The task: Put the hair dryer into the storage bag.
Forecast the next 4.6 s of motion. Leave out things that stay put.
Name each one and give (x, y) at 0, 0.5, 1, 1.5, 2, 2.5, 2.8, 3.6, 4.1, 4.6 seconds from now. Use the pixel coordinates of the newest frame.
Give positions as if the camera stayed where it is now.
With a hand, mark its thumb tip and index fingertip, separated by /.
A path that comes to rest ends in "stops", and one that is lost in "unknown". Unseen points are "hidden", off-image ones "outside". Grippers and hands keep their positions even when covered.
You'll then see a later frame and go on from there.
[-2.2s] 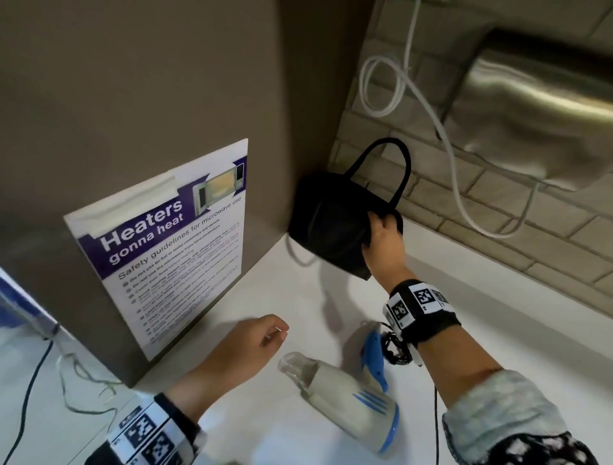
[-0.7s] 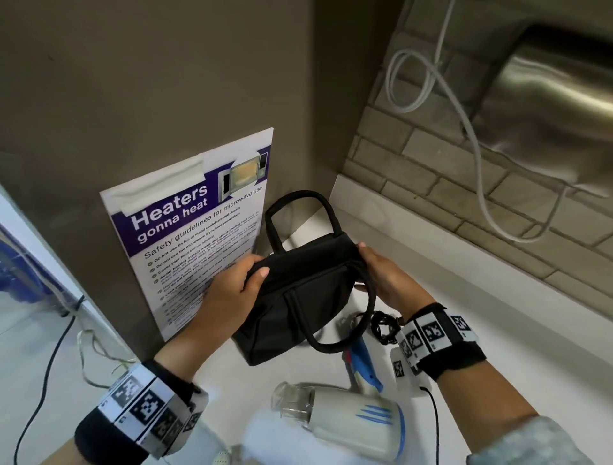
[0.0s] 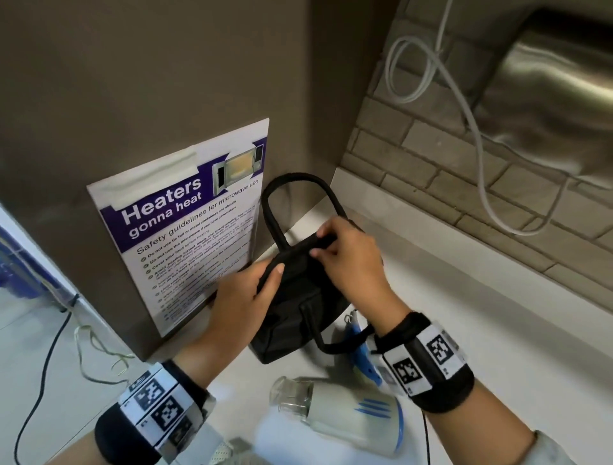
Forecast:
black zippered bag with handles: (300, 297) (313, 283) (318, 278) (329, 291) (329, 291) (329, 291) (329, 291) (329, 291) (320, 299) (325, 295)
white and blue hair dryer: (349, 410) (349, 410) (349, 410) (349, 410) (370, 415) (395, 442) (388, 444) (431, 246) (327, 235) (325, 274)
left hand: (279, 266)/(285, 270) (277, 260)/(292, 263) (290, 253)/(296, 246) (337, 328)/(351, 329) (328, 441)/(358, 376) (308, 436)/(374, 408) (338, 406)/(365, 414) (335, 261)/(341, 211) (301, 262)/(290, 233) (297, 256)/(284, 232)
right hand: (314, 249)/(318, 234) (274, 308)/(264, 283) (274, 352)/(265, 345) (382, 326)/(381, 330) (385, 350)/(376, 326) (392, 361)/(379, 347) (416, 419)/(373, 382) (443, 266)/(456, 234) (374, 238)/(366, 217) (349, 271)/(343, 255)

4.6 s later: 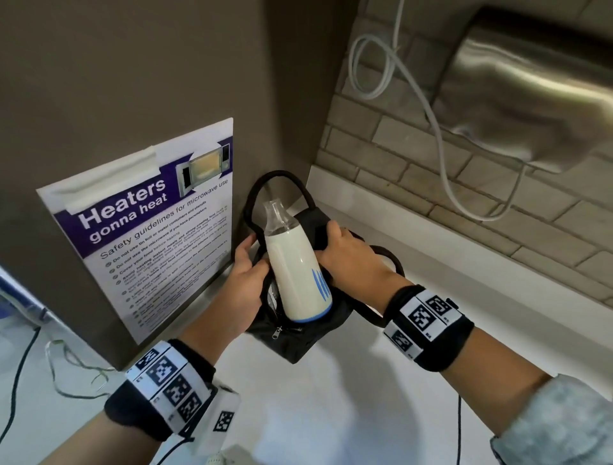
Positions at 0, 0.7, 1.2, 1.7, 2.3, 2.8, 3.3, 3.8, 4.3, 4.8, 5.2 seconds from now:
black zippered bag with handles: (302, 290) (309, 286) (304, 287) (300, 286) (300, 284) (289, 287) (301, 282) (304, 283) (312, 277) (312, 278) (308, 284)
white and blue hair dryer: (298, 268) (302, 284) (290, 295) (288, 278) (288, 278) (288, 278) hidden hidden hidden hidden hidden
left hand: (272, 254)/(258, 231) (275, 252)/(261, 226) (273, 251)/(281, 217) (270, 283)/(270, 254) (276, 283)/(269, 272) (260, 302)/(247, 311) (254, 322)/(252, 296) (271, 302)/(268, 285) (272, 311)/(266, 302) (273, 307)/(259, 307) (263, 316)/(253, 310)
right hand: (324, 265)/(318, 250) (306, 283)/(301, 260) (308, 289)/(302, 284) (307, 283)/(315, 285) (312, 263)/(317, 271) (294, 270)/(302, 276) (272, 300)/(266, 290) (281, 289)/(279, 283) (282, 296)/(278, 301) (301, 278)/(304, 279) (363, 241)/(364, 241)

